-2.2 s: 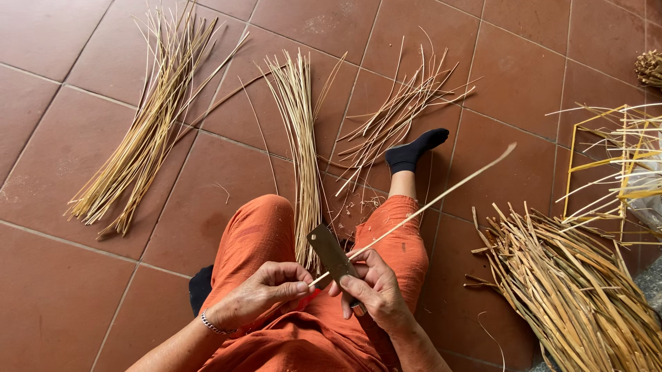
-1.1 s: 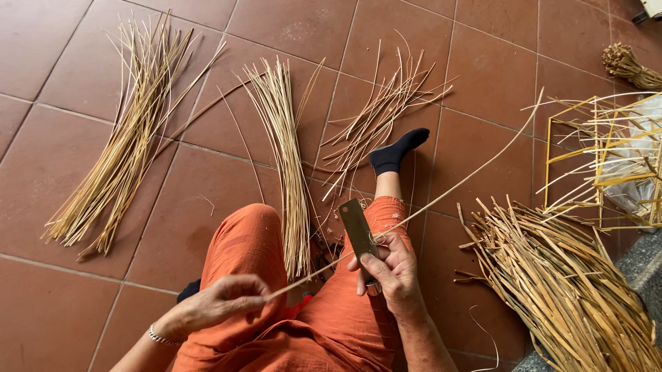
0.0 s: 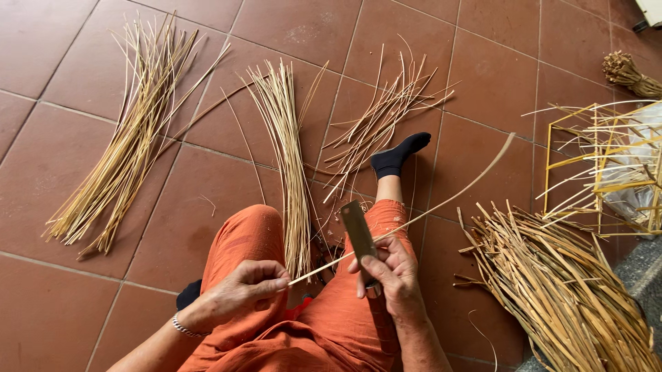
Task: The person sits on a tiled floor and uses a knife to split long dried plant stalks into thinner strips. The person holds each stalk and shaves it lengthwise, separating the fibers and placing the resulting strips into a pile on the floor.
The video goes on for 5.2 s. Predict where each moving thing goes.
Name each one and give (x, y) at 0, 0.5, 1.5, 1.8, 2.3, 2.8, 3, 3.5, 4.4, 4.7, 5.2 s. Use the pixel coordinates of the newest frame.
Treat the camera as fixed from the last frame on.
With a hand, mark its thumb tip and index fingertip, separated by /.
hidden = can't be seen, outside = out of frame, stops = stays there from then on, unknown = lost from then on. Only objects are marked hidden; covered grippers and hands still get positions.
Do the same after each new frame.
knife with wooden handle: (365, 253) (390, 247) (364, 255) (345, 263) (356, 261) (385, 253) (385, 251) (341, 273) (386, 253) (439, 258) (350, 267)
long thin plant strip: (395, 229) (371, 246) (341, 256) (359, 253) (339, 266) (330, 271) (326, 270) (353, 259) (319, 276) (309, 271) (319, 266)
left hand: (287, 281)/(286, 292) (257, 287)/(257, 296) (302, 273)/(302, 282) (306, 272)/(308, 281) (301, 276)/(301, 288) (279, 284)/(279, 294) (276, 286)/(276, 294) (318, 273)/(322, 280) (291, 285)/(290, 295) (278, 283)/(280, 291) (295, 274)/(296, 283)
right hand: (368, 257)/(369, 248) (389, 251)/(390, 241) (363, 261)/(364, 245) (349, 267)/(344, 253) (358, 265)/(352, 264) (389, 257)/(384, 259) (388, 254)/(385, 258) (344, 274)/(339, 267) (389, 256)/(386, 257) (446, 243)/(439, 236) (353, 270)/(350, 249)

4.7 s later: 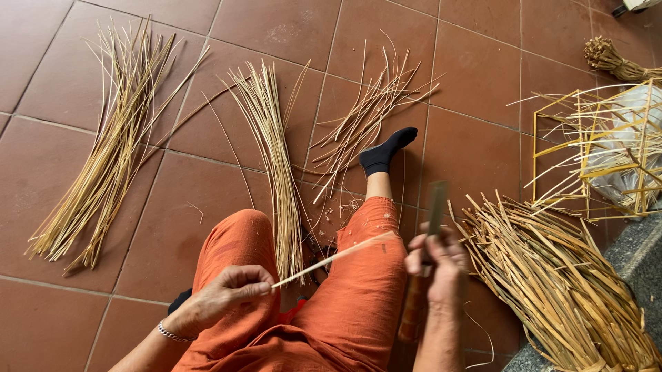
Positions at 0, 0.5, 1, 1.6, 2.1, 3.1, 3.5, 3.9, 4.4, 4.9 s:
knife with wooden handle: (428, 253) (341, 268) (340, 272) (397, 250) (380, 266) (336, 284) (320, 284) (333, 276) (345, 269) (357, 261)
long thin plant strip: (300, 274) (310, 268) (315, 270) (303, 275) (291, 260) (364, 228) (381, 242) (390, 235) (395, 236) (390, 239)
left hand: (269, 287)/(271, 295) (286, 278)/(287, 286) (299, 276)/(302, 279) (283, 281)/(288, 290) (284, 272)/(285, 259) (314, 268)/(323, 264) (310, 275)/(316, 272) (301, 283)/(303, 290) (284, 290)/(286, 297) (284, 287)/(287, 285)
right hand: (435, 238)/(428, 232) (343, 271)/(339, 249) (343, 275)/(339, 255) (398, 249)/(397, 231) (386, 262)/(380, 236) (339, 286)/(333, 253) (325, 287)/(319, 269) (339, 279)/(333, 272) (350, 272)/(346, 264) (359, 263)/(357, 256)

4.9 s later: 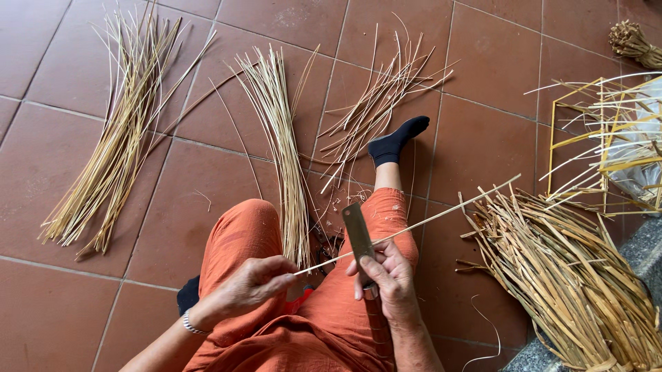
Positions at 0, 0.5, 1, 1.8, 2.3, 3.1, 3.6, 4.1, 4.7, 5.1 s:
knife with wooden handle: (364, 255) (340, 270) (361, 259) (359, 261) (373, 255) (333, 266) (359, 259) (378, 255) (404, 251) (461, 268)
long thin plant strip: (398, 234) (392, 231) (388, 240) (374, 246) (352, 255) (356, 247) (333, 263) (325, 269) (320, 270) (298, 257)
left hand: (290, 279)/(294, 278) (308, 278)/(312, 284) (295, 286)/(300, 293) (284, 285)/(288, 289) (263, 290)/(269, 294) (312, 275)/(312, 268) (298, 280)/(294, 278) (280, 287)/(278, 285) (265, 287)/(264, 285) (258, 276)/(257, 278)
right hand: (366, 257)/(365, 251) (342, 271)/(339, 262) (364, 260)/(363, 254) (360, 264)/(358, 255) (375, 257)/(375, 249) (338, 269)/(338, 260) (363, 260)/(363, 252) (381, 257)/(383, 248) (408, 253)/(408, 245) (476, 243)/(471, 240)

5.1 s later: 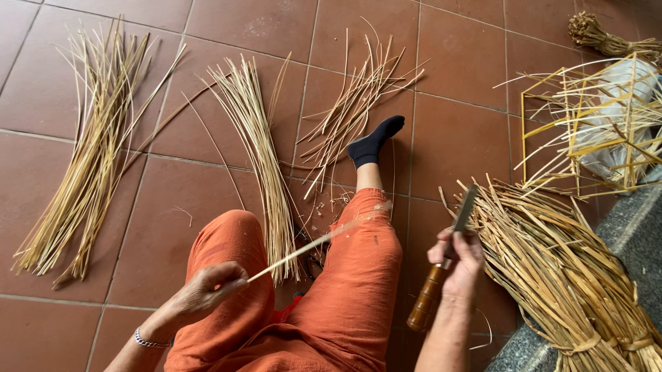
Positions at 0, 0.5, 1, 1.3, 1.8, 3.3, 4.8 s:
knife with wooden handle: (445, 258) (324, 275) (312, 279) (326, 271) (352, 259) (416, 257) (335, 290)
long thin plant strip: (284, 260) (294, 259) (315, 260) (297, 275) (285, 285) (362, 242) (398, 216)
left hand: (244, 283)/(244, 285) (288, 263)/(288, 261) (297, 279)/(302, 270) (291, 283)/(290, 281) (269, 295)/(267, 292) (245, 290)/(247, 283) (285, 301)/(287, 305)
right hand: (457, 232)/(453, 230) (327, 275)/(324, 242) (313, 278)/(309, 267) (329, 270)/(327, 262) (360, 257)/(359, 255) (421, 239)/(420, 224) (334, 276)/(330, 272)

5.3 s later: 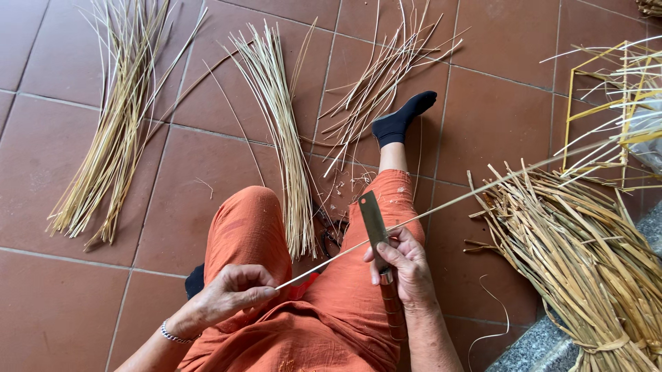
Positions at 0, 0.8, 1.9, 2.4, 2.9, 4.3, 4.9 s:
knife with wooden handle: (381, 252) (360, 263) (406, 241) (447, 242) (351, 272) (363, 264) (346, 274)
long thin plant strip: (434, 210) (426, 200) (386, 232) (387, 231) (418, 182) (410, 210) (411, 160)
left hand: (271, 291)/(272, 297) (265, 292)/(267, 296) (225, 292)/(226, 297) (207, 285)/(210, 285) (301, 255)/(301, 257) (282, 281)/(287, 285) (293, 271)/(294, 263)
right hand: (384, 244)/(383, 236) (359, 249)/(357, 241) (407, 232)/(407, 224) (453, 223)/(455, 217) (350, 263)/(344, 244) (361, 250)/(360, 244) (341, 261)/(335, 241)

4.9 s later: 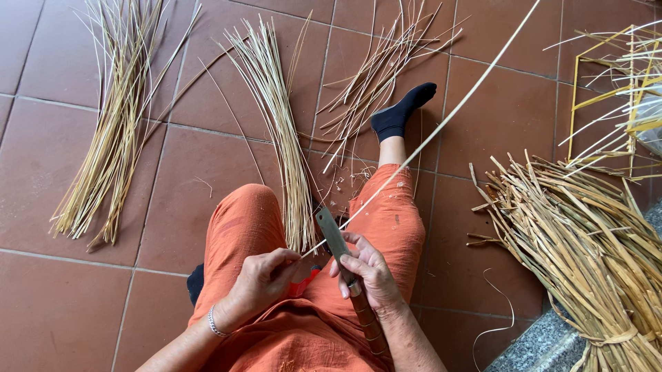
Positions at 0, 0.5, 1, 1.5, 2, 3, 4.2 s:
knife with wooden handle: (349, 270) (331, 278) (330, 276) (325, 281) (325, 281) (351, 255) (337, 273)
long thin plant strip: (414, 154) (358, 217) (340, 232) (333, 240) (334, 238) (319, 255) (158, 227)
left hand: (296, 268)/(296, 260) (304, 267)/(308, 266) (301, 275)/(304, 271) (297, 275)/(305, 279) (290, 278)/(298, 284) (269, 293)/(276, 299) (195, 209)/(214, 202)
right hand: (344, 257)/(338, 237) (327, 265)/(322, 251) (325, 265)/(320, 252) (320, 268)/(317, 261) (322, 267)/(319, 260) (349, 240)/(349, 233) (335, 258)/(324, 233)

